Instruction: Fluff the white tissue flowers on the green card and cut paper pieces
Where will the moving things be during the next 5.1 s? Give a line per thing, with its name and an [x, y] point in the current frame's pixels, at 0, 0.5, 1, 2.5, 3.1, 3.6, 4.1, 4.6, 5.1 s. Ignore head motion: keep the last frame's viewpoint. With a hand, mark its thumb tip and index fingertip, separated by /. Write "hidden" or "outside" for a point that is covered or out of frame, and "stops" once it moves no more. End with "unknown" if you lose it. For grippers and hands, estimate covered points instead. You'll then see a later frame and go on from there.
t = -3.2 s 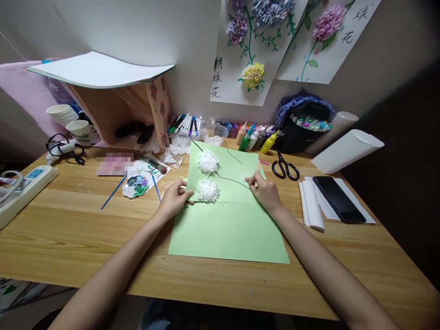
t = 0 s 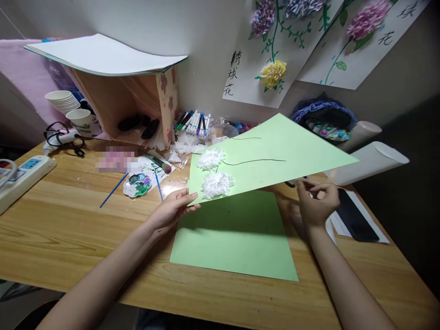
green card with white tissue flowers: [251, 158] [240, 177] [242, 208] [236, 213] stops
wooden pencil: [330, 185] [392, 188] [367, 178] [205, 173] [202, 174] [199, 186] [191, 190] [194, 190] [194, 193]
left hand: [201, 196]/[200, 193] [209, 204]/[196, 202] [200, 211]/[188, 207] [193, 199]/[197, 196] [188, 207]/[194, 207] [195, 211]/[197, 214] [195, 213]/[197, 216] [195, 214]/[198, 210] [195, 213]/[197, 209]
right hand: [291, 185]/[300, 191] [325, 186]/[342, 197] [307, 185]/[322, 195] [205, 199]/[205, 205] [205, 174]/[192, 173] [198, 174]/[206, 190] [187, 179]/[200, 192] [187, 183]/[199, 196] [184, 191]/[195, 203]

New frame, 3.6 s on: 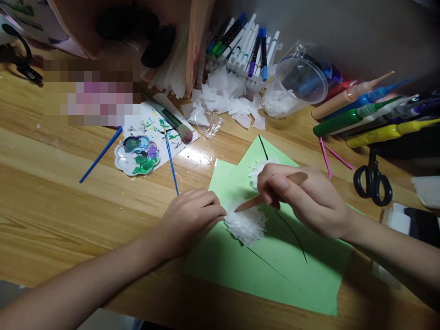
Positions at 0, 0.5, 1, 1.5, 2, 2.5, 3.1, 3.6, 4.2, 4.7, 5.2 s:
green card with white tissue flowers: [280, 215] [280, 215] [280, 215] [280, 215] [280, 215] [280, 215] [280, 215] [280, 215] [280, 215] [300, 219] [358, 187]
wooden pencil: [260, 199] [239, 203] [244, 202] [238, 205] [249, 211] [241, 208] [242, 204] [276, 241] [424, 255] [439, 243] outside
left hand: [224, 214]/[224, 216] [224, 217]/[224, 218] [224, 219]/[226, 210] [222, 216]/[225, 208] [223, 218]/[224, 211] [223, 214]/[225, 210] [222, 214]/[227, 207] [224, 218]/[224, 211] [216, 197]/[220, 188] [253, 200]/[231, 195] [240, 190]/[229, 167]
right hand: [271, 178]/[270, 208] [238, 180]/[256, 208] [232, 187]/[249, 210] [221, 196]/[234, 214] [241, 190]/[254, 216] [222, 204]/[236, 220] [221, 200]/[235, 217] [276, 228]/[269, 240] [439, 243]/[398, 235] outside/[433, 234] outside

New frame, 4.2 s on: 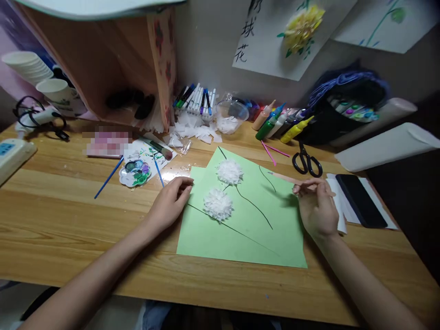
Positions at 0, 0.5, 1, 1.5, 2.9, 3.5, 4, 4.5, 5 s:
green card with white tissue flowers: [246, 200] [253, 193] [267, 161] [257, 174] [264, 178] [269, 190] stops
wooden pencil: [313, 191] [321, 183] [368, 184] [330, 175] [313, 173] [302, 172] hidden hidden hidden
clear plastic wrapper: [181, 145] [181, 145] [181, 145] [181, 145] [181, 145] [181, 145] [183, 141] [274, 175] [282, 152]
left hand: [191, 187]/[195, 184] [209, 180]/[201, 185] [194, 171]/[195, 166] [197, 179]/[200, 172] [204, 186]/[198, 188] [173, 153]/[183, 141] [186, 142]/[192, 141] [274, 184]/[272, 187] [281, 158]/[270, 161]
right hand: [317, 182]/[304, 185] [335, 173]/[321, 180] [399, 180]/[373, 178] [314, 185]/[311, 183] [294, 188]/[297, 195] [291, 192]/[287, 191] [298, 194]/[293, 192] [282, 189]/[279, 183] [309, 155]/[298, 154]

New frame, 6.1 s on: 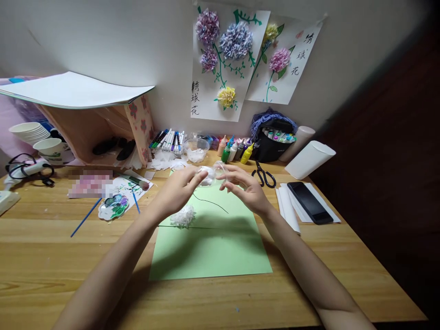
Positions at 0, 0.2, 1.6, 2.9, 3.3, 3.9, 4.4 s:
clear plastic wrapper: [213, 173] [209, 172] [199, 161] [156, 203] stops
white clay piece, flat disc: [208, 174] [204, 172] [239, 166] [243, 169] [234, 174] [221, 182] [188, 157]
left hand: [209, 172]/[207, 181] [205, 165]/[207, 166] [196, 159]/[192, 162] [226, 161]/[229, 167] [232, 176]/[230, 172] [231, 185]/[227, 190] [190, 157]/[198, 150]
right hand: [225, 185]/[217, 179] [222, 187]/[213, 182] [241, 166]/[243, 168] [239, 166]/[232, 170] [223, 180]/[213, 170] [225, 187]/[225, 185] [257, 153]/[252, 151]

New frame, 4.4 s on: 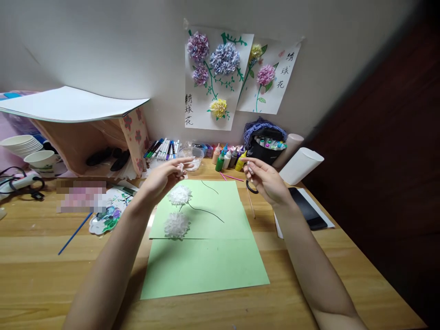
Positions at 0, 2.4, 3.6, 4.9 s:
white clay piece, flat disc: [181, 168] [212, 187] [221, 216] [222, 219]
small white clay ball: [249, 169] hidden [215, 197] [215, 197]
left hand: [183, 168]/[192, 161] [211, 175]/[237, 183] [213, 239]/[218, 228] [214, 241]/[218, 228]
right hand: [248, 163]/[243, 161] [212, 192]/[204, 180] [226, 234]/[216, 219] [225, 247]/[218, 220]

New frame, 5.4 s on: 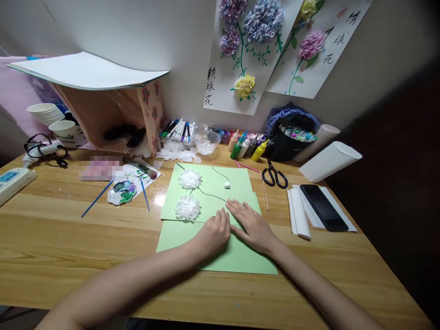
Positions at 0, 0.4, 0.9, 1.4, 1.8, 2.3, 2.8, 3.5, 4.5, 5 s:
white clay piece, flat disc: [230, 203] [233, 206] [236, 209] [237, 209] [236, 208] [236, 207] [234, 204] stops
left hand: [224, 226]/[228, 214] [222, 226]/[228, 213] [229, 225]/[234, 208] [236, 238]/[238, 206] [236, 239]/[235, 205] [237, 241]/[233, 207] [236, 239]/[231, 203] stops
right hand: [231, 227]/[225, 205] [237, 230]/[230, 207] [244, 226]/[236, 207] [243, 226]/[237, 203] [240, 217]/[232, 202] [242, 214]/[235, 197] [239, 222]/[229, 205] [246, 229]/[237, 209] [235, 225]/[229, 202] [234, 234]/[224, 212]

